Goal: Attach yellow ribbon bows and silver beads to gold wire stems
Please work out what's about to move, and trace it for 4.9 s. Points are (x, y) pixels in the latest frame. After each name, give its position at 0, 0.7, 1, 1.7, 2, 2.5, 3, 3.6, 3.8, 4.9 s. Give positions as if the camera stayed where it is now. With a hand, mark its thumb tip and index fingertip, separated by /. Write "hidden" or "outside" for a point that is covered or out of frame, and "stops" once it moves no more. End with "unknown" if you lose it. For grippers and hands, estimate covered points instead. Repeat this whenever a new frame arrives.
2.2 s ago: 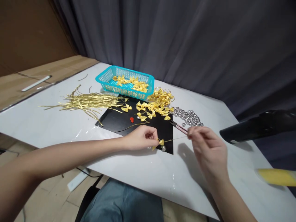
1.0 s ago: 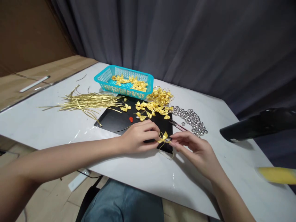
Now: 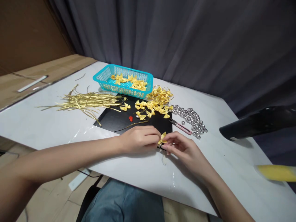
yellow ribbon bow with silver bead and wire: (162, 139) (164, 137) (165, 137) (160, 132) (161, 132) (162, 138) (160, 144) (158, 130) (156, 128) (160, 129)
left hand: (160, 142)/(157, 147) (159, 141)/(156, 146) (158, 142)/(157, 146) (155, 134)/(154, 140) (156, 134)/(155, 139) (157, 139)/(154, 145) (156, 145)/(153, 147) (157, 130)/(155, 129) (156, 128)/(151, 126) (157, 130)/(156, 130)
right hand: (163, 144)/(162, 142) (161, 148)/(162, 141) (160, 147)/(159, 144) (171, 139)/(169, 135) (166, 145)/(163, 142) (173, 140)/(165, 131) (179, 137)/(171, 129) (212, 130)/(207, 124) (219, 127)/(218, 122) (161, 139)/(157, 136)

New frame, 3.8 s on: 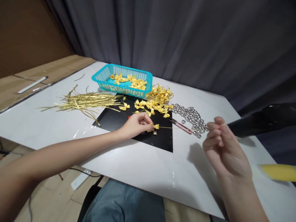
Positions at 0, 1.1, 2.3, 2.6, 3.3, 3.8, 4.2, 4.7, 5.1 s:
yellow ribbon bow with silver bead and wire: (155, 127) (159, 128) (156, 122) (156, 125) (161, 134) (161, 135) (161, 133) (150, 124) (152, 135)
left hand: (155, 127)/(150, 125) (156, 129)/(154, 130) (155, 121)/(148, 122) (156, 122)/(149, 121) (165, 129)/(154, 129) (165, 132)/(153, 131) (164, 130)/(152, 129) (153, 120)/(145, 120) (154, 132)/(153, 130)
right hand: (219, 126)/(218, 120) (159, 139)/(156, 135) (170, 144)/(167, 149) (176, 135)/(173, 139) (164, 135)/(165, 139) (161, 137)/(164, 137) (161, 137)/(165, 136) (215, 130)/(207, 135) (194, 133)/(191, 131)

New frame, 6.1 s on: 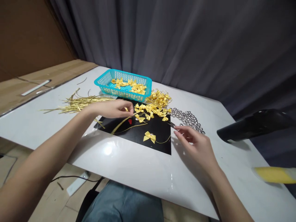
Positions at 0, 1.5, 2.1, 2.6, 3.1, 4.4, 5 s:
gold wire stem: (120, 124) (159, 145) (164, 149) stops
left hand: (132, 118)/(129, 118) (165, 140)/(160, 130) (162, 138)/(157, 128) (162, 142)/(157, 130) (161, 142)/(157, 131) (162, 145)/(160, 142) (162, 146)/(160, 142)
right hand: (175, 134)/(174, 132) (169, 142)/(165, 138) (166, 136)/(167, 135) (162, 139)/(164, 141) (160, 140)/(163, 140) stops

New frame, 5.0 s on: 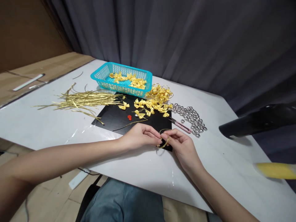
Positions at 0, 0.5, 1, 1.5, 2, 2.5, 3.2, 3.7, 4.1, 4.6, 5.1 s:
yellow ribbon bow with silver bead and wire: hidden hidden hidden hidden (152, 134) (155, 135) (157, 133) (159, 136) (161, 134) stops
gold wire stem: (164, 144) (166, 145) (165, 145) (167, 146) (163, 150) (164, 151) (172, 146) (171, 136) (166, 143) (166, 145) (164, 145)
left hand: (164, 143)/(161, 139) (164, 141)/(162, 139) (160, 141)/(159, 140) (160, 137)/(159, 139) (150, 134)/(150, 133) (156, 135)/(152, 134) (156, 134)/(156, 130) (162, 136)/(156, 134) (163, 134)/(161, 132) stops
right hand: (162, 135)/(164, 136) (162, 135)/(165, 136) (163, 139)/(161, 137) (164, 139)/(162, 140) (163, 142)/(163, 146) (161, 142)/(160, 145) (170, 136)/(169, 137) (177, 130)/(175, 131) (167, 134)/(164, 135) stops

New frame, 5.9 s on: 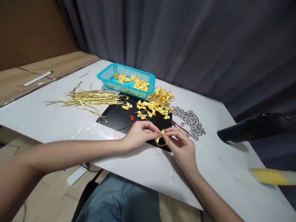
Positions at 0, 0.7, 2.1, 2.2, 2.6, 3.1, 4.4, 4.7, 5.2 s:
yellow ribbon bow with silver bead and wire: (160, 134) (161, 134) (158, 133) (159, 133) (160, 135) (160, 137) (158, 127) (157, 127) (157, 125)
gold wire stem: (162, 144) (163, 145) (164, 136) (164, 137) (165, 142) (164, 146) (156, 138) (157, 139) (156, 136)
left hand: (164, 136)/(159, 133) (166, 138)/(160, 134) (159, 135)/(157, 132) (157, 136)/(158, 134) (157, 138)/(158, 137) (158, 139)/(160, 137) (157, 129)/(155, 129) (156, 129)/(155, 128) (156, 126)/(154, 125)
right hand: (164, 135)/(164, 136) (163, 134)/(165, 137) (208, 124)/(208, 125) (213, 123)/(214, 123) (197, 136)/(196, 137) (166, 135)/(165, 135) (164, 121)/(164, 121) (163, 121)/(164, 122) (161, 127)/(164, 122)

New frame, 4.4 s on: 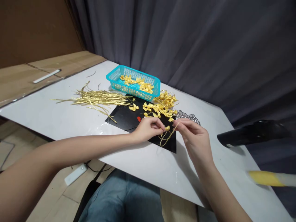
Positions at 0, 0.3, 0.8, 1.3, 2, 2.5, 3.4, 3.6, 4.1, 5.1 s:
yellow ribbon bow with silver bead and wire: (166, 129) (166, 128) (166, 126) (161, 123) (158, 120) (159, 120) (160, 121) (158, 118) (159, 118) (169, 124)
gold wire stem: (166, 139) (166, 139) (164, 137) (158, 131) (158, 131) (168, 133) (169, 136) (172, 126) (177, 127) (169, 138)
left hand: (166, 131)/(164, 130) (165, 130)/(163, 129) (165, 128)/(163, 127) (164, 121)/(160, 120) (159, 118)/(158, 114) (159, 117)/(156, 113) (163, 118)/(158, 115) (161, 116)/(155, 113) (161, 117)/(156, 113) (167, 123)/(162, 119)
right hand: (176, 123)/(175, 123) (174, 123)/(174, 124) (171, 129)/(172, 124) (160, 138)/(159, 138) (164, 141)/(164, 144) (189, 151)/(187, 152) (189, 149)/(185, 151) (192, 148)/(190, 151) (200, 142)/(199, 143) (181, 127)/(190, 130)

